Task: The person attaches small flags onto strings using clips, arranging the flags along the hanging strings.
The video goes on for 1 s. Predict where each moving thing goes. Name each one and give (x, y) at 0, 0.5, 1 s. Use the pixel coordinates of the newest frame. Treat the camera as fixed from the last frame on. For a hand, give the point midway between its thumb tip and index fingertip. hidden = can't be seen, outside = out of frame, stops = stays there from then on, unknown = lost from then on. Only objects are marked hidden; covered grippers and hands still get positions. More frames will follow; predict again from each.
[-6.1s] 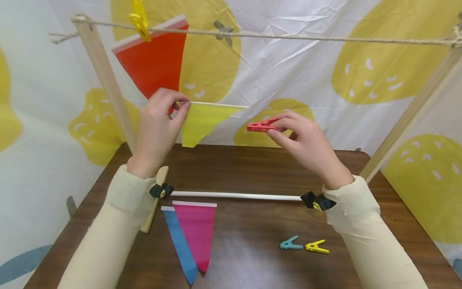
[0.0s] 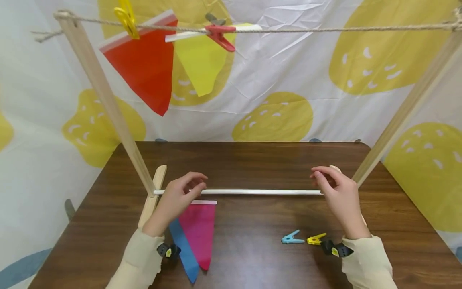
left hand: (210, 181) (198, 185) (190, 188)
right hand: (311, 170) (323, 182) (320, 193)

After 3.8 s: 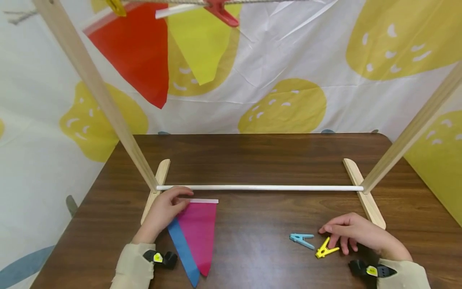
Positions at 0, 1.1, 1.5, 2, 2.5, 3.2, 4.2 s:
pink triangular flag: (200, 229) (200, 226) (200, 225) (199, 212) (210, 199) (206, 207) (204, 214)
yellow clothespin: (326, 250) (322, 231) (320, 226) (320, 226) (319, 221) (324, 211) (327, 210)
blue triangular flag: (183, 249) (187, 246) (186, 247) (192, 240) (195, 235) (197, 238) (198, 237)
left hand: (197, 195) (193, 198) (191, 195) (191, 189) (195, 189) (190, 187) (190, 190)
right hand: (322, 226) (325, 215) (324, 214) (321, 219) (321, 218) (326, 209) (330, 212)

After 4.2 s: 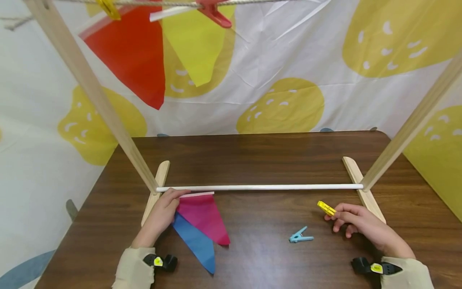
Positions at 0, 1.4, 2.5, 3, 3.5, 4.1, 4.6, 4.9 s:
pink triangular flag: (204, 214) (207, 215) (210, 215) (212, 221) stops

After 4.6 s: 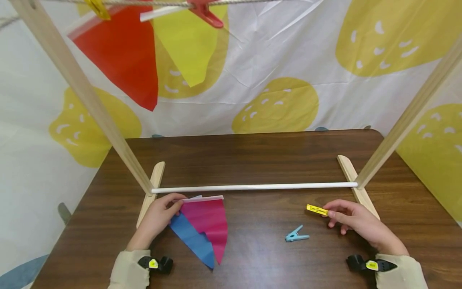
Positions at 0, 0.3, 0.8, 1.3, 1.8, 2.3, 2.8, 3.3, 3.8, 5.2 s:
pink triangular flag: (209, 220) (209, 220) (209, 219) (213, 219) (215, 215) (219, 214) (224, 209) (230, 204) (236, 203) (255, 168)
yellow clothespin: (317, 210) (317, 212) (318, 210) (318, 209) (320, 207) (323, 205) (322, 205) (321, 203) (313, 202) (332, 160)
right hand: (323, 207) (325, 209) (327, 209) (326, 208) (328, 207) (329, 205) (326, 204) (325, 202) (319, 201) (336, 164)

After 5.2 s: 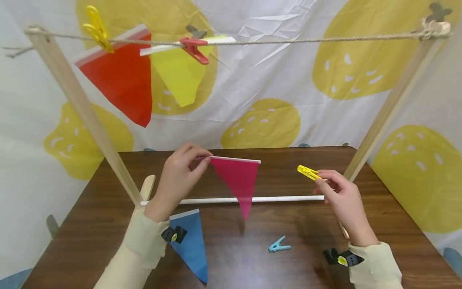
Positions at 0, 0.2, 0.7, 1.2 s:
pink triangular flag: (239, 179) (239, 173) (245, 158) (250, 145)
yellow clothespin: (309, 173) (310, 169) (318, 154) (321, 140)
left hand: (215, 158) (216, 151) (221, 134) (226, 119)
right hand: (313, 176) (314, 173) (322, 160) (327, 146)

